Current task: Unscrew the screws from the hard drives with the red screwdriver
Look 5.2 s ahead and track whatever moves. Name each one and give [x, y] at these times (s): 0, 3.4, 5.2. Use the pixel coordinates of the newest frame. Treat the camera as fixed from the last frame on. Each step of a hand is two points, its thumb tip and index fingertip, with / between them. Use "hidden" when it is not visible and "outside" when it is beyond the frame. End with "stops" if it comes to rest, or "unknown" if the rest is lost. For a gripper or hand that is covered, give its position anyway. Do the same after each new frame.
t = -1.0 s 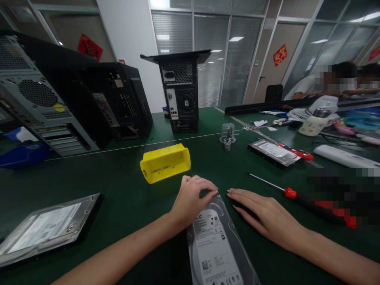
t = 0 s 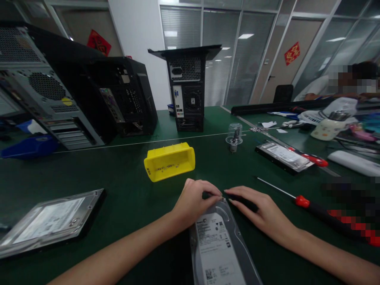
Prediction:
right hand: [234, 202]/[224, 194] [229, 201]/[214, 191] [227, 199]/[218, 198]

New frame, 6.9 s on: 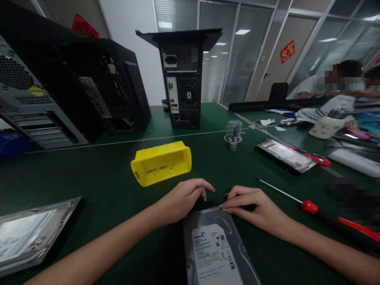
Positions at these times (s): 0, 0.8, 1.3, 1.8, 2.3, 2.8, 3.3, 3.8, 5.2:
left hand: [201, 188]/[213, 192] [187, 200]/[198, 182] [150, 209]/[159, 193] [138, 210]/[146, 196] [136, 210]/[146, 197] [134, 211]/[147, 203] [134, 211]/[148, 201] [139, 206]/[148, 188] [139, 209]/[147, 189]
right hand: [227, 209]/[218, 211] [227, 207]/[218, 207] [197, 192]/[196, 189] [198, 191]/[196, 187] [199, 193]/[198, 189] [202, 194]/[200, 190] [207, 191]/[204, 186] [206, 193]/[203, 188] [217, 189]/[213, 190]

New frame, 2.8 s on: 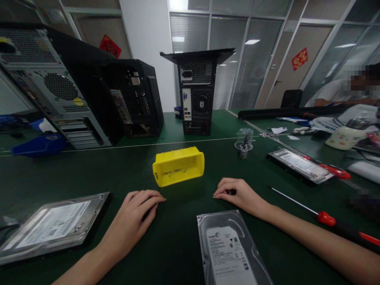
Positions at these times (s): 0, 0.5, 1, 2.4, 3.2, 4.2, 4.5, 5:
left hand: [156, 206]/[166, 200] [156, 206]/[167, 199] [159, 203]/[167, 187] stops
right hand: [215, 196]/[213, 193] [220, 194]/[217, 189] [219, 195]/[216, 191] [230, 192]/[225, 193] [235, 197]/[226, 191] [233, 193]/[224, 188] [234, 193]/[224, 188] [237, 197]/[228, 193]

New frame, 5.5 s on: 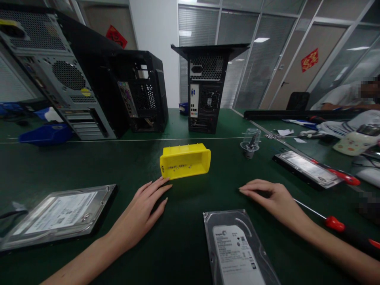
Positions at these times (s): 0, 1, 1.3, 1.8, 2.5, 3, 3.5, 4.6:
yellow plastic bin: [185, 161] [185, 160] [189, 166] [191, 172] [188, 174] stops
Seagate hard drive with white label: [237, 253] [237, 253] [237, 253] [237, 253] [237, 253] [237, 253] [237, 256] [224, 264]
small silver screw: hidden hidden hidden hidden [247, 213] [242, 210] [241, 210] [231, 231]
right hand: [246, 191]/[239, 191] [190, 178]/[188, 170] [194, 182]/[193, 173] [193, 190]/[192, 181] [250, 216]/[247, 219] [244, 209]/[241, 214] [244, 212]/[239, 216] [231, 229]/[230, 236]

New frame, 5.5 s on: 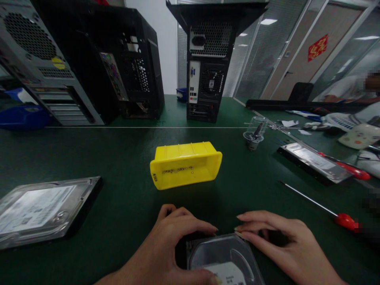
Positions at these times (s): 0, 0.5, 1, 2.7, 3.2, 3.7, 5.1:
small silver screw: [236, 231] hidden hidden [243, 236] stops
left hand: outside/[219, 236] outside/[213, 234] outside/[214, 239] outside/[216, 235] [94, 171]/[99, 163] [90, 167]/[101, 175] [115, 171]/[109, 173]
right hand: [244, 236]/[238, 224] [272, 277]/[244, 244] [275, 271]/[244, 243] unknown

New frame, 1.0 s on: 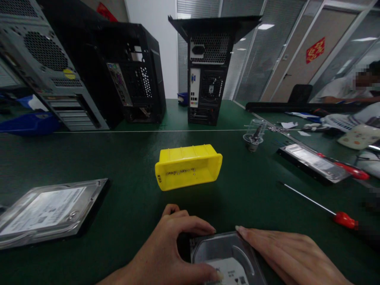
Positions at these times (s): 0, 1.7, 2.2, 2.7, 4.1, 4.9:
left hand: outside/[216, 236] outside/[218, 232] [103, 173]/[107, 166] [101, 170]/[109, 177] [123, 173]/[116, 176] [194, 244]/[192, 245]

